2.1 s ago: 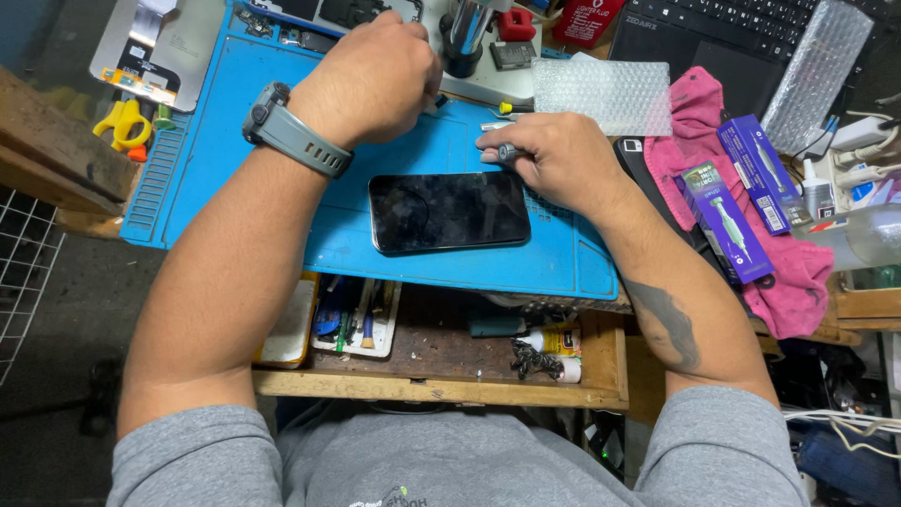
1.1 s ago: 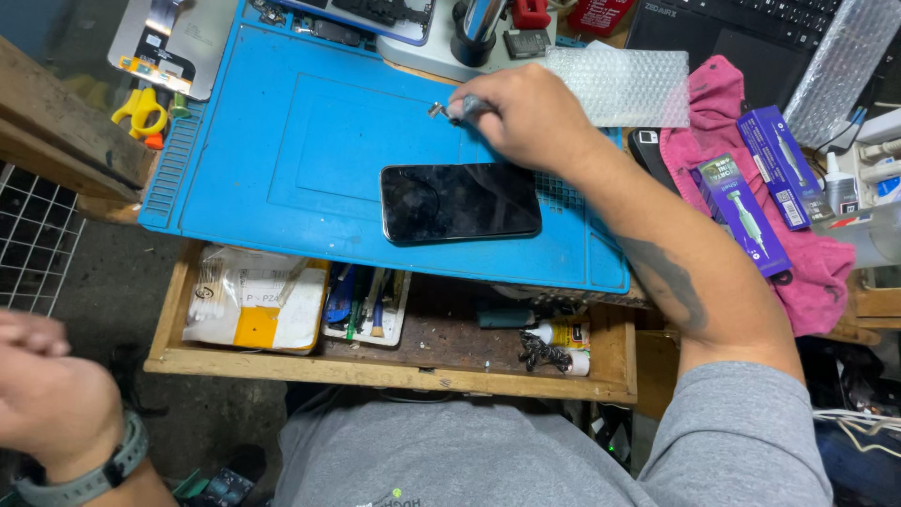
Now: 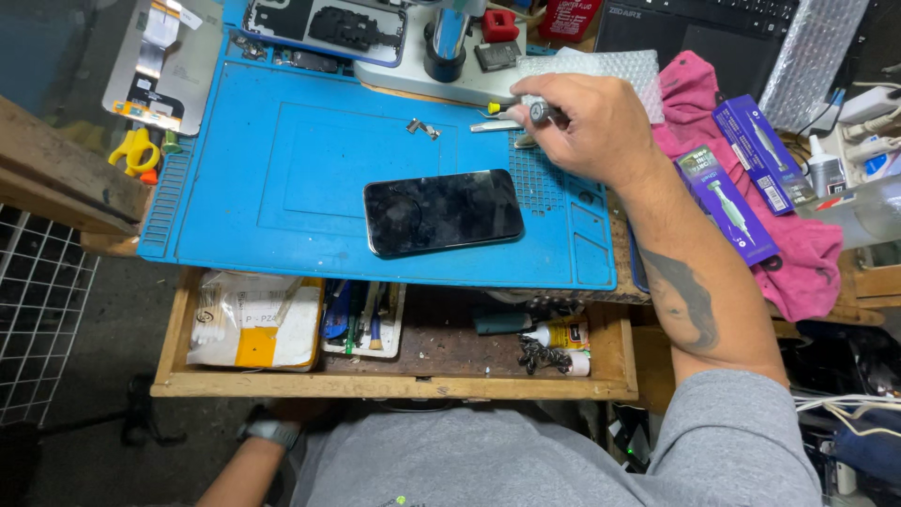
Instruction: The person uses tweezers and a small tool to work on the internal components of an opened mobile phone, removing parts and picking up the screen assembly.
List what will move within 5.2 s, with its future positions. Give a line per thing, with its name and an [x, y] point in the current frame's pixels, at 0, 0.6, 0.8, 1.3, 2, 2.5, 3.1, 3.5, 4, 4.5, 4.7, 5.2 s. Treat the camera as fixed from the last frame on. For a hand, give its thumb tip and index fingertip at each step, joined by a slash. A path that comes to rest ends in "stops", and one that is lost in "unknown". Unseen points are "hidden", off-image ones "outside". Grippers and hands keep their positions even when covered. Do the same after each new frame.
black phone screen assembly: [443, 211] [443, 211] [450, 208] [450, 205] [442, 181] [455, 154] stops
grey precision screwdriver: [541, 113] [513, 185] [514, 184] [521, 177] [544, 148] [538, 167] [549, 161] stops
curved metal tweezers: hidden hidden hidden hidden hidden hidden hidden [527, 117] [514, 115] [581, 51] [637, 27] [573, 101]
bubble wrap pouch: [594, 77] [594, 77] [594, 77] [594, 77] [594, 77] [594, 77] [594, 77] [594, 77] [594, 77] [662, 96] [645, 102] [598, 119]
left hand: [336, 391]/[335, 389] [399, 300]/[372, 236] [430, 265]/[414, 185] [434, 244]/[414, 158] [415, 196]/[413, 163] [388, 167]/[421, 124] [384, 164]/[395, 113] [383, 171]/[410, 111] [389, 172]/[414, 119] [380, 176]/[406, 107] stops
right hand: [510, 110]/[516, 89] [508, 257]/[515, 178] [508, 251]/[518, 182] [512, 244]/[517, 183] [520, 185]/[511, 168] [545, 182]/[558, 163] [520, 120]/[525, 110] [530, 130]/[530, 113] [520, 122]/[525, 109] [574, 67]/[571, 66] [629, 41]/[619, 40] [635, 88]/[615, 56]

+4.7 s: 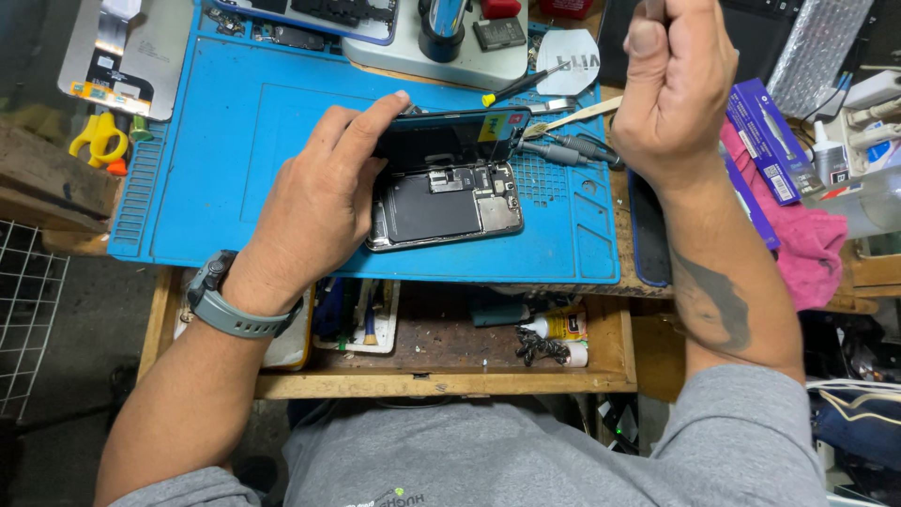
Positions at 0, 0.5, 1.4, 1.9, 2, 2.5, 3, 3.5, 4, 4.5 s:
curved metal tweezers: [653, 8] [581, 89] [489, 191] [486, 192] [487, 192] [487, 192] stops
bubble wrap pouch: [660, 93] [606, 112] stops
left hand: [375, 168]/[400, 92] [374, 171]/[399, 93] [372, 174]/[394, 93] [373, 177]/[391, 94] [373, 176]/[391, 94] [370, 176]/[391, 94] [369, 177]/[389, 95] [370, 177]/[390, 95] [370, 177]/[390, 95] [411, 193]/[388, 96]
right hand: [645, 24]/[632, 22] [646, 75]/[628, 40] [502, 193]/[503, 179] [500, 197]/[498, 184] [499, 197]/[499, 186] [501, 197]/[497, 187] [503, 197]/[501, 186] stops

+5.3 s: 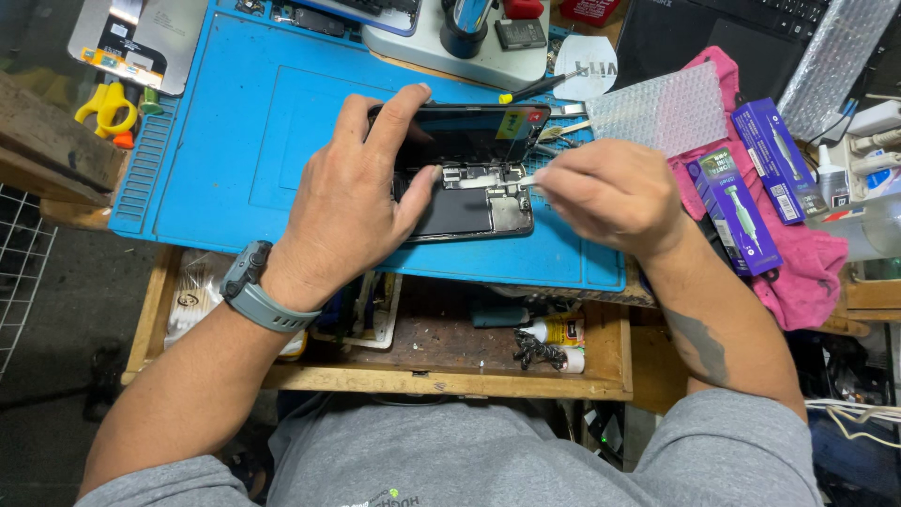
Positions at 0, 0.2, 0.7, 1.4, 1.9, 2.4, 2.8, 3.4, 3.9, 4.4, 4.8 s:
black phone screen assembly: [463, 132] [473, 141] [457, 195] [457, 194] [459, 185] [454, 139] [449, 137] stops
curved metal tweezers: [528, 180] [611, 125] [529, 119] [495, 114] [495, 115] [578, 103] [467, 187] [453, 188] [448, 177] [469, 185] [463, 181]
long thin metal cover plate: [477, 182] [475, 159] [471, 103] [451, 116] [440, 112] stops
left hand: [433, 173]/[419, 86] [430, 160]/[431, 119] [412, 242]/[413, 203] [395, 229]/[412, 191] [403, 216]/[412, 182] [383, 146]/[386, 103] stops
right hand: [541, 183]/[545, 173] [610, 124]/[623, 114] [526, 125]/[531, 112] [516, 124]/[486, 101] [502, 109]/[461, 77] [557, 127]/[558, 116] [453, 200]/[456, 180] [450, 198]/[447, 179] [443, 198]/[451, 176] [470, 198]/[449, 172] [461, 200]/[450, 178]

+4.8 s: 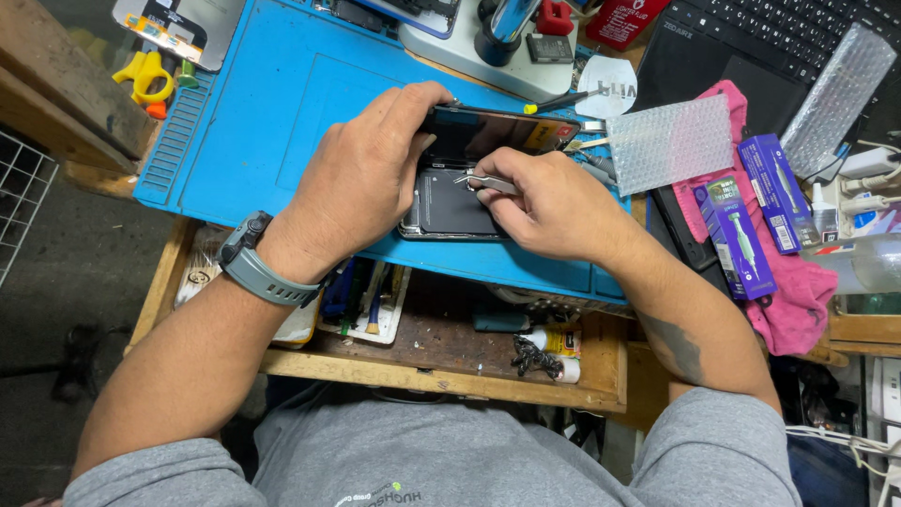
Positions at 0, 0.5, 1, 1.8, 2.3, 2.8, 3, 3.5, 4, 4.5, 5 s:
curved metal tweezers: [493, 183] [510, 178] [573, 174] [552, 175] [554, 180] [547, 182] [555, 175] [539, 181] [536, 181] stops
left hand: [428, 136]/[442, 97] [426, 138]/[440, 97] [427, 146]/[456, 86] [449, 258]/[464, 95] [446, 255]/[454, 91] [442, 256]/[454, 107] [441, 257]/[449, 96] [441, 256]/[443, 92] [447, 262]/[446, 93] stops
right hand: [490, 201]/[480, 179] [502, 201]/[483, 177] [564, 191]/[565, 172] [556, 184]/[555, 165] [556, 187]/[561, 171] [556, 188]/[564, 176] [554, 184]/[561, 169] [542, 189]/[549, 174] [538, 190]/[545, 176] [536, 194]/[543, 179] [539, 190]/[542, 171]

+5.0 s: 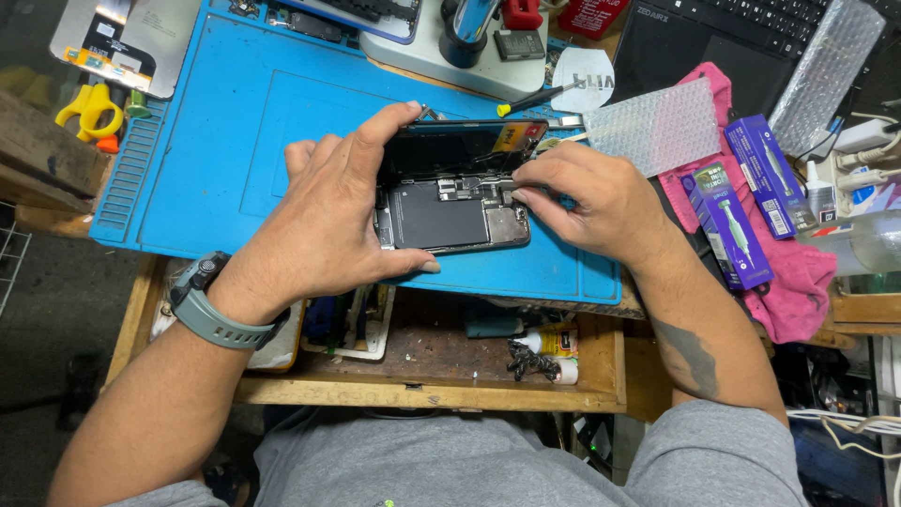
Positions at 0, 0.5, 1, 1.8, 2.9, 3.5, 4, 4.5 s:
curved metal tweezers: [512, 183] [504, 181] [504, 178] [505, 177] [509, 178] [560, 177] stops
left hand: [432, 279]/[412, 107] [432, 278]/[412, 109] [431, 277]/[412, 109] [431, 277]/[412, 107] [432, 278]/[414, 109] [433, 267]/[420, 110] [400, 167]/[400, 146] [395, 161]/[394, 140]
right hand: [521, 197]/[522, 177] [523, 187]/[517, 170] [527, 192]/[521, 174] [526, 190]/[523, 175] [525, 190]/[525, 174] [560, 190]/[560, 172] [565, 188]/[562, 176] [567, 192]/[572, 181]

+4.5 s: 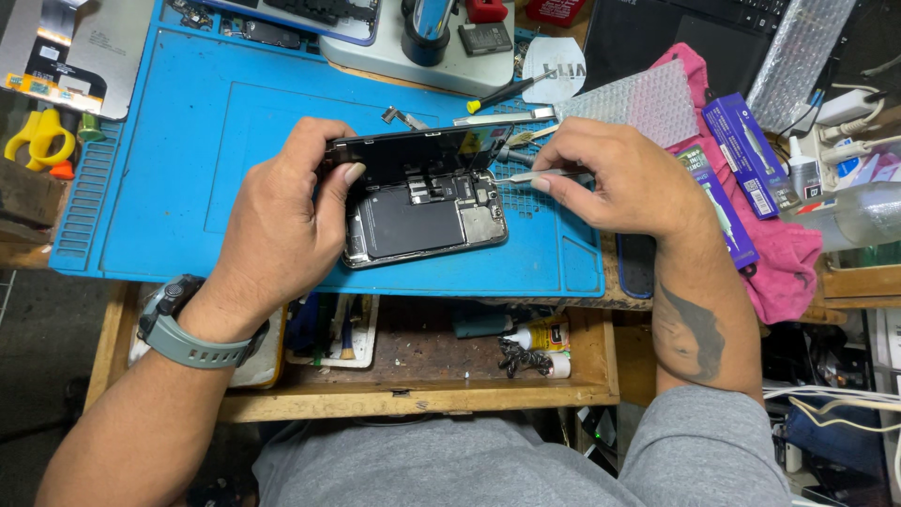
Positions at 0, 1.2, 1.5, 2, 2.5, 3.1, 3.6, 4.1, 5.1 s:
black phone screen assembly: [420, 152] [419, 149] [418, 149] [418, 150] [417, 150] [416, 152] [416, 152] [397, 138] [394, 107]
curved metal tweezers: [535, 175] [529, 176] [525, 177] [518, 183] [512, 182] [512, 185] [518, 183] [544, 159] [559, 125]
left hand: [354, 165]/[351, 145] [355, 164]/[351, 138] [355, 166]/[351, 137] [356, 165]/[351, 131] [355, 169]/[349, 133] [353, 168]/[351, 135] [353, 168]/[348, 137] [336, 157]/[325, 125] [332, 141]/[317, 94]
right hand: [538, 185]/[542, 173] [533, 185]/[536, 173] [531, 186]/[534, 172] [524, 194]/[528, 179] [517, 193]/[525, 177] [514, 196]/[523, 180] [521, 194]/[529, 178] [556, 169]/[561, 151] [549, 146]/[561, 118]

